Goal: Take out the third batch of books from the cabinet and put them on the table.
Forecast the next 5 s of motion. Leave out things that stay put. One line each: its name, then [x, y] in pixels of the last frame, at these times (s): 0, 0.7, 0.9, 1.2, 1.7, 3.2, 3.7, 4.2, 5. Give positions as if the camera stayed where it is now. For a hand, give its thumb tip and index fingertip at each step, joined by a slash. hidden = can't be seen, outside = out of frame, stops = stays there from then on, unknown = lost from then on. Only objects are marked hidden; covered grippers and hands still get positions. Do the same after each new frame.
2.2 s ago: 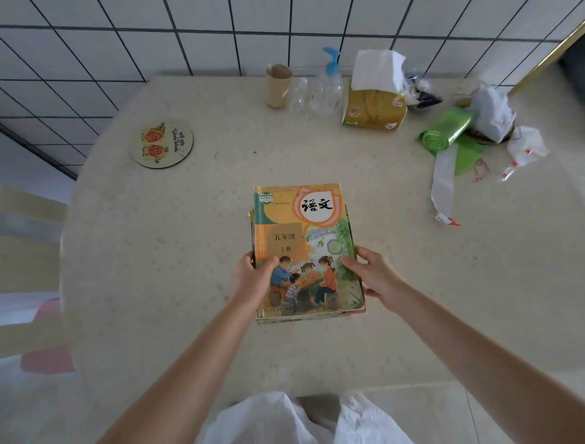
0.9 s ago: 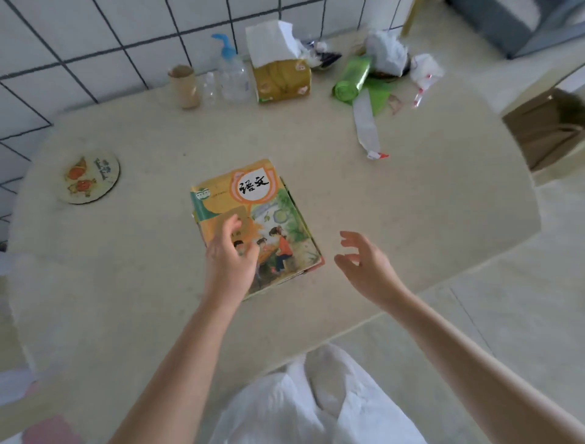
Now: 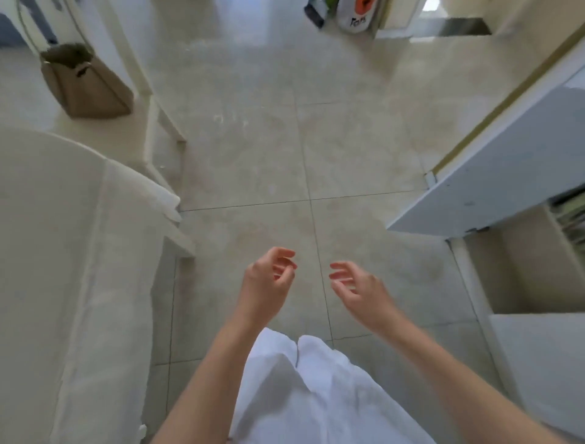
left hand: [289, 269]/[297, 258] [467, 219]/[475, 220] [533, 222]/[536, 223] outside outside outside outside outside outside
right hand: [334, 281]/[330, 267] [554, 256]/[550, 252] outside outside outside outside outside outside outside

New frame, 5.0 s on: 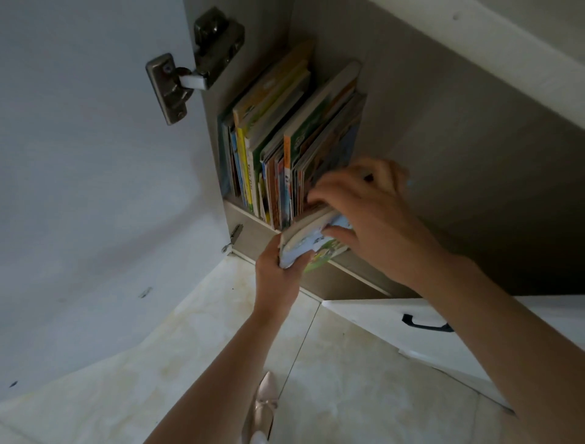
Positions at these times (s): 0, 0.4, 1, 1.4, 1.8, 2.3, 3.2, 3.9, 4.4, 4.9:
book bundle with blue-green math textbook cover: [322, 231] [321, 236] [292, 289] outside hidden hidden hidden hidden hidden hidden
left hand: [310, 250]/[300, 226] [296, 261]/[289, 238] [282, 328]/[258, 293] outside unknown
right hand: [327, 234]/[313, 197] [346, 247]/[357, 218] [353, 285]/[351, 251] outside unknown

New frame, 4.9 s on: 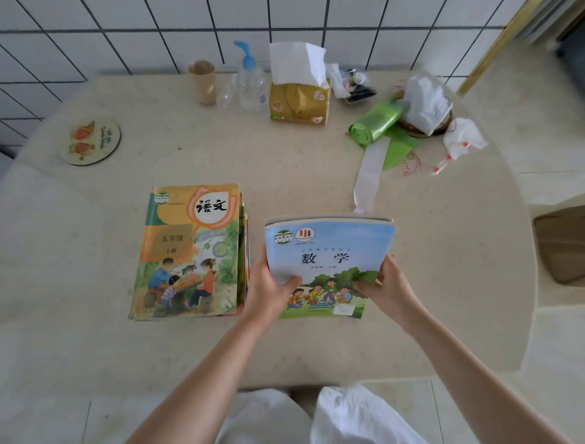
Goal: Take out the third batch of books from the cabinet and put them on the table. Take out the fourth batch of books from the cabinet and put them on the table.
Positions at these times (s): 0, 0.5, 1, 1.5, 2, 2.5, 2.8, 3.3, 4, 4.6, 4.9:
book bundle with blue-green math textbook cover: [326, 267] [319, 245] [213, 241] [185, 244] [184, 243] [183, 243] [182, 247] [182, 247] hidden hidden hidden
left hand: [299, 280]/[283, 248] [301, 264]/[279, 234] [189, 244]/[170, 232] [168, 244]/[153, 232] [156, 249]/[150, 230] [148, 252]/[143, 232] [171, 238]/[164, 208] [359, 345]/[378, 317] outside unknown
right hand: [354, 284]/[358, 258] [352, 260]/[355, 229] [245, 234]/[249, 216] [224, 248]/[217, 237] [223, 259]/[229, 234] [225, 280]/[236, 251] [252, 285]/[272, 258] [396, 435]/[412, 408] outside unknown

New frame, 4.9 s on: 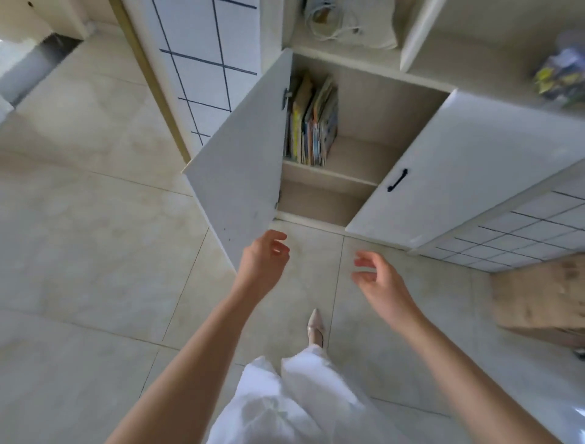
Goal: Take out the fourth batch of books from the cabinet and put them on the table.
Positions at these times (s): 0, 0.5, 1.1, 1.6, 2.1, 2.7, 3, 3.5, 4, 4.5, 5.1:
book bundle with blue leopard picture book cover: [323, 124] [323, 124] [322, 139] [325, 137] [329, 133] [338, 131] [338, 143] [346, 156] [349, 158] [343, 167] [335, 170]
left hand: [281, 253]/[286, 240] [328, 181]/[333, 171] [319, 132]/[311, 125] [316, 140]/[311, 128] [321, 147]/[317, 130] [338, 138]/[325, 125] [338, 148]/[326, 136] [343, 153]/[329, 146] [351, 158]/[332, 140] [336, 162]/[329, 144] [330, 156]/[320, 144]
right hand: [353, 275]/[356, 254] [381, 168]/[379, 153] [325, 94]/[330, 109] [314, 112]/[324, 115] [322, 114]/[327, 116] [331, 120]/[334, 117] [329, 132]/[332, 131] [336, 126]/[345, 118] [342, 130]/[351, 120] [339, 135]/[343, 134] [349, 147]/[350, 133]

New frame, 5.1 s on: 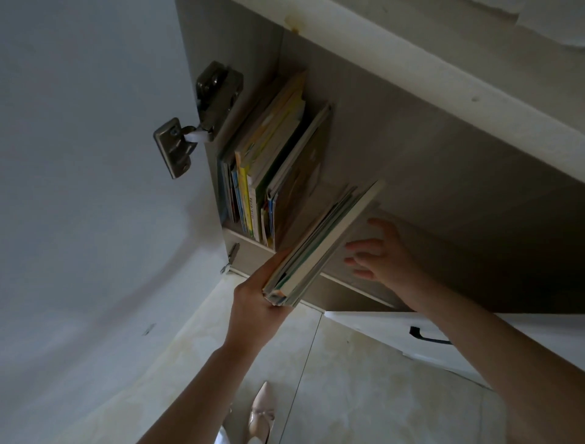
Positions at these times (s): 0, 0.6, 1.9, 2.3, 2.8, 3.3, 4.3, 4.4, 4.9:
book bundle with blue leopard picture book cover: [322, 245] [305, 257] hidden hidden hidden hidden hidden hidden hidden
left hand: [303, 285]/[287, 248] [286, 291]/[270, 261] unknown
right hand: [352, 261]/[360, 223] [333, 251]/[329, 222] unknown

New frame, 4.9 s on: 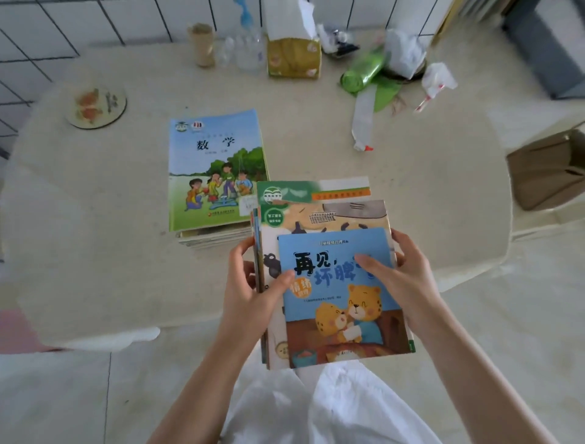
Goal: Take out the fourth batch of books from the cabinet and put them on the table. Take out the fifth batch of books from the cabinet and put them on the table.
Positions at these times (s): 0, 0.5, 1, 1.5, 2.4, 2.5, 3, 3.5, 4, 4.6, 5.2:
book bundle with blue leopard picture book cover: [331, 275] [359, 209] [355, 191] [351, 196] [327, 184] [325, 185] [318, 187] [323, 182] [319, 177] [319, 177] hidden
left hand: [293, 271]/[262, 241] [329, 206]/[311, 176] [330, 207]/[315, 180] [327, 218]/[311, 195] [306, 186]/[295, 185] [304, 187]/[293, 187] [298, 187]/[271, 188] [299, 194]/[282, 183] [337, 215]/[341, 194] [408, 348]/[422, 356] outside
right hand: [355, 255]/[377, 230] [386, 203]/[390, 190] [387, 197]/[394, 169] [384, 205]/[387, 179] [359, 181]/[356, 170] [356, 180]/[352, 169] [347, 184]/[345, 175] [367, 179]/[372, 165] [380, 231]/[386, 216] [443, 410]/[448, 393] outside

